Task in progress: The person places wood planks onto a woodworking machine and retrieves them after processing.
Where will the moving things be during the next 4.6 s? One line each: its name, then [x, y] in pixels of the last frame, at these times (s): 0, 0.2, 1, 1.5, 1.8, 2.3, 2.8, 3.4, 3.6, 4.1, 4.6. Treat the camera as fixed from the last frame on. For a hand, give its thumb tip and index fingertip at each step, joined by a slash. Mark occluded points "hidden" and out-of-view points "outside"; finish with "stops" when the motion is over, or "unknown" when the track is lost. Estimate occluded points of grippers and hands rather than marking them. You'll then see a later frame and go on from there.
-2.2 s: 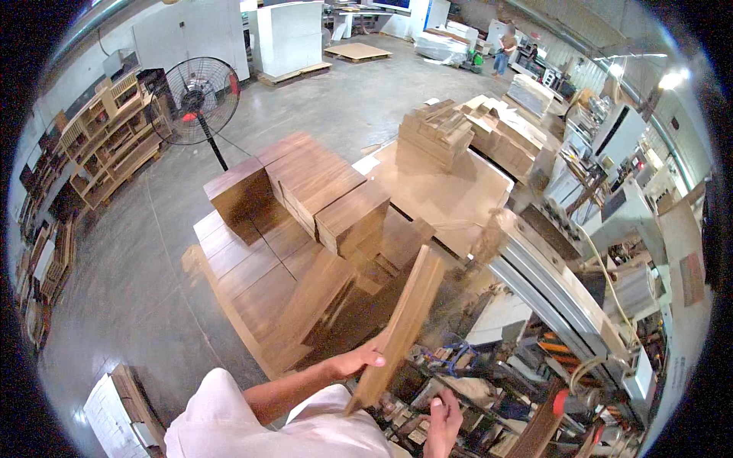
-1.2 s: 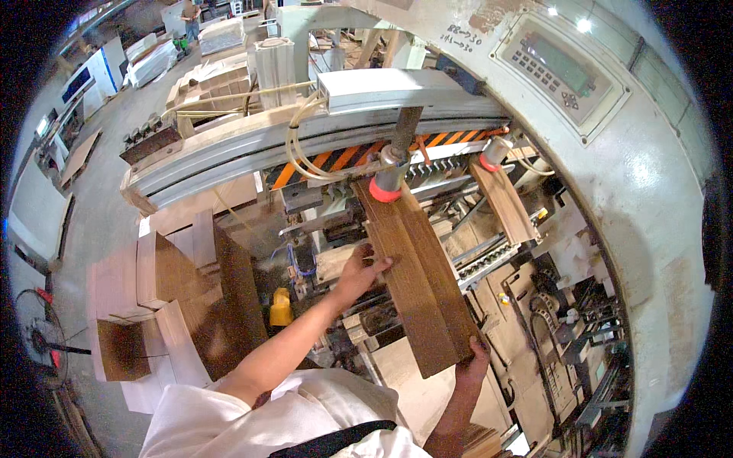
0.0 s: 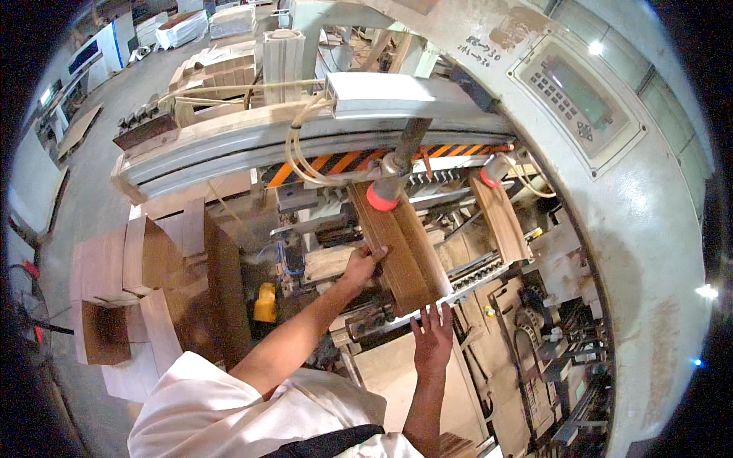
left hand: [386, 248]/[384, 251] [386, 251]/[385, 255] [379, 245]/[377, 252] [379, 240]/[378, 252] [375, 242]/[372, 252] [377, 242]/[376, 253] [335, 325]/[324, 311] [339, 324]/[340, 309] [336, 325]/[336, 310] [325, 323]/[326, 307] [326, 317]/[319, 296]
right hand: [436, 318]/[445, 303] [429, 325]/[444, 311] [439, 322]/[443, 306] [438, 285]/[445, 284] [435, 285]/[442, 284] [441, 285]/[448, 284] [452, 289]/[454, 288] [453, 290]/[457, 292] [452, 291]/[456, 292] [494, 275]/[498, 279] [499, 255]/[510, 258]

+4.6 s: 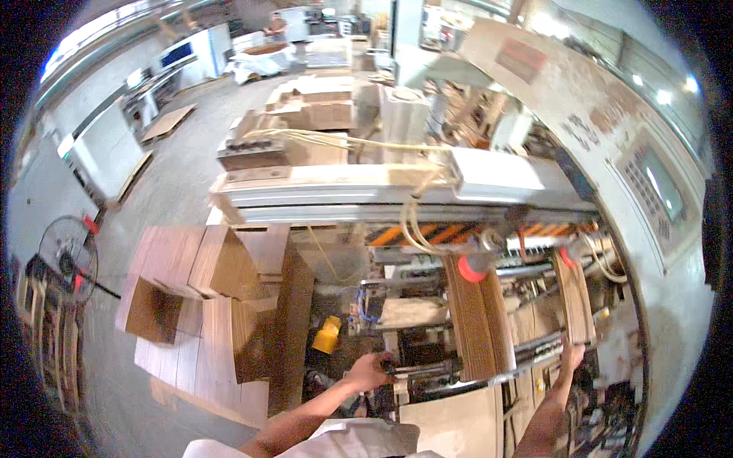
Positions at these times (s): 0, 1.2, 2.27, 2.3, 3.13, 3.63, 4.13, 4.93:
brown wood-grain plank: [481, 317] [481, 317] [481, 317] [481, 317] [481, 314] [482, 328] [481, 327] [453, 323]
brown wood-grain plank: hidden hidden hidden hidden hidden [517, 331] [543, 312] [540, 315]
left hand: [394, 377]/[392, 355] [390, 379]/[390, 361] [421, 383]/[419, 341] [432, 386]/[431, 341] [469, 338]/[458, 321] [464, 347]/[461, 339] [471, 352]/[467, 347] [242, 357]/[211, 347]
right hand: [566, 338]/[576, 341] [564, 338]/[572, 346] [542, 368]/[534, 370] [532, 374]/[523, 375] [518, 368]/[506, 361] [535, 358]/[528, 349] [562, 358]/[558, 357] [410, 432]/[410, 431]

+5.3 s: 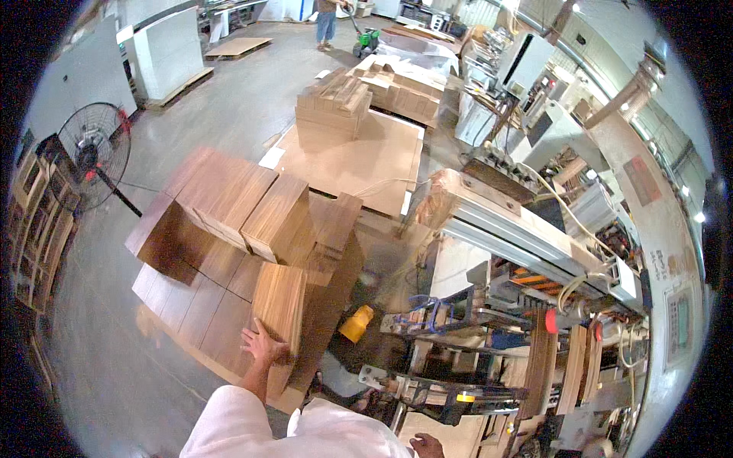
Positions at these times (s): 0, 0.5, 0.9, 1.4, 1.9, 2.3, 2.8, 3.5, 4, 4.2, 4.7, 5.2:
brown wood-grain plank: [276, 307] [349, 315] [468, 367] [539, 402] [542, 366] [546, 359] [550, 361] [546, 360] stops
left hand: [286, 345]/[253, 319] [305, 342]/[366, 335] [428, 398]/[441, 374] [520, 374]/[508, 364] [529, 363]/[525, 360] [525, 349]/[515, 348] [534, 361]/[527, 360] [533, 358]/[526, 359] [528, 359]/[518, 358] [526, 379]/[515, 373] [479, 403]/[485, 394] [487, 398]/[489, 392]
right hand: [414, 443]/[416, 437] [395, 399]/[395, 388] [482, 416]/[483, 408] [536, 451]/[533, 441] [541, 413]/[535, 411] [543, 415]/[544, 410] [546, 425]/[543, 413] [543, 427]/[542, 412] [541, 420]/[540, 411] [542, 408]/[547, 405] [547, 402]/[546, 402] [549, 401]/[549, 401]

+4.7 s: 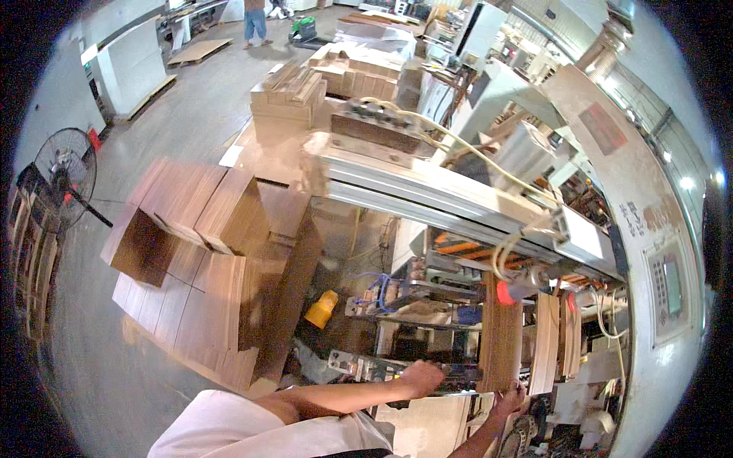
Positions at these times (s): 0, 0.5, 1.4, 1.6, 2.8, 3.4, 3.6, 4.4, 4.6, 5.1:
brown wood-grain plank: hidden hidden hidden hidden hidden [499, 400] [523, 401] [545, 361] [540, 340] [544, 347]
left hand: [427, 385]/[435, 374] [437, 379]/[441, 373] [437, 381]/[437, 364] [465, 386]/[461, 348] [478, 394]/[485, 354] [484, 395]/[484, 350] [484, 394]/[484, 350] [474, 392]/[478, 353] [471, 386]/[471, 349] [296, 345]/[275, 331]
right hand: [517, 381]/[517, 381] [519, 381]/[520, 381] [513, 378]/[512, 377] [513, 376]/[513, 374] [512, 384]/[505, 375] [511, 403]/[506, 396] [525, 440]/[519, 434] [541, 412]/[542, 405] [539, 385]/[538, 387] [552, 393]/[546, 391]

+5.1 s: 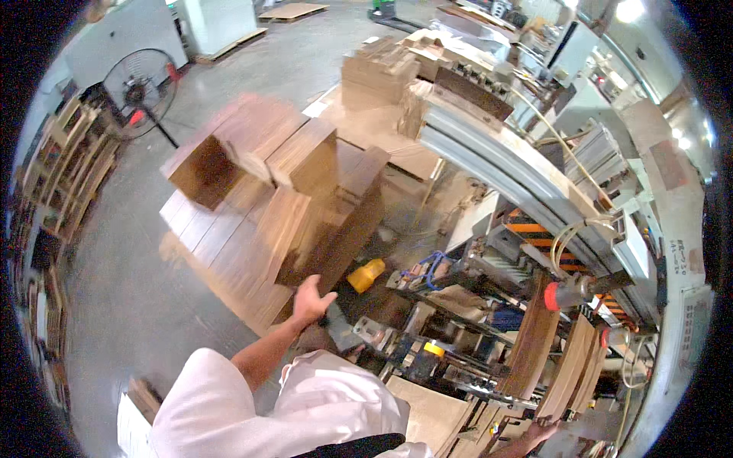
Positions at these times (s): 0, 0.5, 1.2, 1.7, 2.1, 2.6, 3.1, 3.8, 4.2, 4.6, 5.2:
brown wood-grain plank: [278, 234] [282, 222] [308, 199] [413, 281] [487, 377] [531, 373] [543, 347] [546, 344] [545, 342] stops
left hand: [334, 295]/[317, 277] [291, 256]/[264, 229] [302, 210]/[320, 215] [392, 316]/[398, 303] [472, 355]/[473, 339] [521, 364]/[526, 336] [531, 336]/[517, 330] [535, 330]/[514, 333] stops
right hand: [558, 422]/[553, 418] [407, 435]/[408, 434] [369, 324]/[374, 322] [441, 381]/[446, 372] [473, 449]/[479, 432] [508, 424]/[509, 416] [513, 408]/[521, 405] [519, 405]/[525, 402] [520, 404]/[529, 398] [520, 411]/[526, 401] [521, 409]/[522, 402]

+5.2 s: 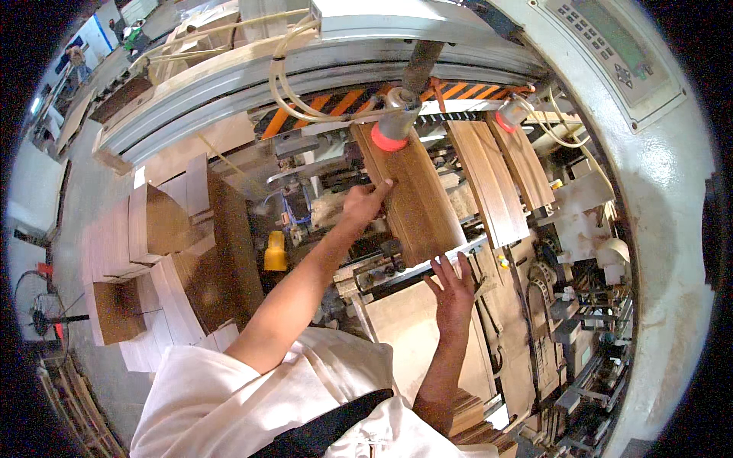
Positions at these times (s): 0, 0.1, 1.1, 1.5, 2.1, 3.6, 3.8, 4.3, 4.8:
brown wood-grain plank: hidden hidden hidden hidden hidden hidden [454, 263] [503, 288] [522, 271]
left hand: [391, 184]/[378, 200] [388, 183]/[378, 197] [359, 267]/[351, 265] [359, 271]/[345, 265] [356, 272]/[335, 243] [414, 271]/[395, 213] [417, 271]/[386, 210] [415, 269]/[380, 214] [409, 272]/[379, 224]
right hand: [454, 267]/[458, 254] [456, 263]/[462, 251] [474, 232]/[477, 234] [471, 229]/[470, 233] [456, 228]/[460, 238] [462, 245]/[451, 238] [476, 254]/[465, 245] [545, 337]/[538, 336] [561, 325]/[555, 312]

